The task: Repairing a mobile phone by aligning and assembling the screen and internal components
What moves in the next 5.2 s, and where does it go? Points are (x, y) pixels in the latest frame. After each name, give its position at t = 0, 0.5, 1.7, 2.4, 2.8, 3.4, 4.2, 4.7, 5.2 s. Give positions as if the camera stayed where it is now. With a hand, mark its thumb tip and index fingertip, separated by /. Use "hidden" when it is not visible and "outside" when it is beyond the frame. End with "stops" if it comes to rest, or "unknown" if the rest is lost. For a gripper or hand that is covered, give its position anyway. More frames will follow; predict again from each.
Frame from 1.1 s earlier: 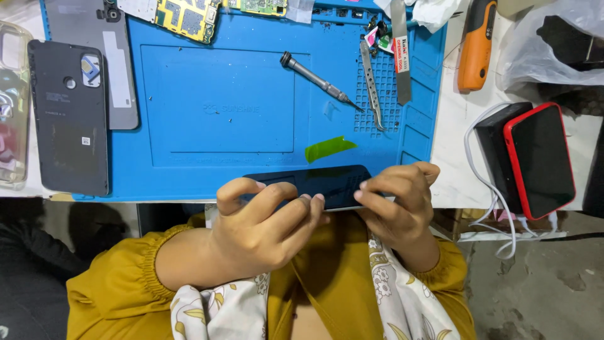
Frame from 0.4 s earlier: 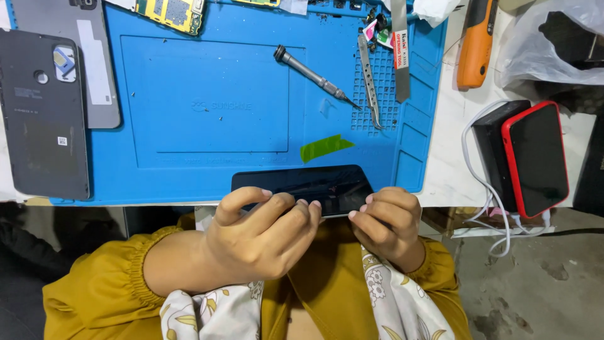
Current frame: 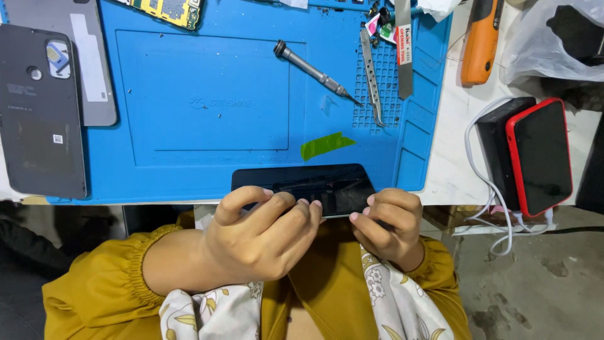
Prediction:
smartphone with black screen: (302, 191) (303, 187) (316, 186) (315, 186) (324, 198) (322, 202) (319, 208) stops
left hand: (315, 203)/(313, 213) (317, 199)/(312, 214) (340, 180)/(335, 181) (335, 180)/(337, 179) (339, 211)/(337, 209) (341, 203)/(330, 213) (337, 211)/(320, 235) (353, 214)/(349, 221) (362, 222)/(350, 232)
right hand: (357, 212)/(354, 216) (353, 211)/(352, 219) (372, 180)/(380, 181) (366, 187)/(380, 172) (378, 206)/(364, 197) (369, 207)/(366, 212) (359, 236)/(349, 220) (366, 229)/(368, 220) (371, 230)/(370, 228)

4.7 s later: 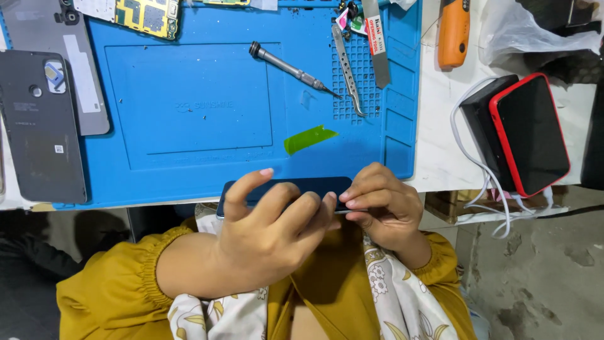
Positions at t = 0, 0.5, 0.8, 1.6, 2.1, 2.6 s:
smartphone with black screen: (293, 195) (294, 197) (296, 199) (287, 203) (285, 206) (287, 185)
left hand: (328, 198)/(326, 206) (337, 205)/(330, 217) (311, 213)/(311, 211) (304, 214)/(291, 227) (296, 221)/(286, 232) (165, 266)/(235, 174)
right hand: (349, 215)/(350, 207) (351, 215)/(352, 214) (347, 228)/(354, 207) (319, 232)/(317, 222) (329, 218)/(315, 224) (321, 218)/(317, 230)

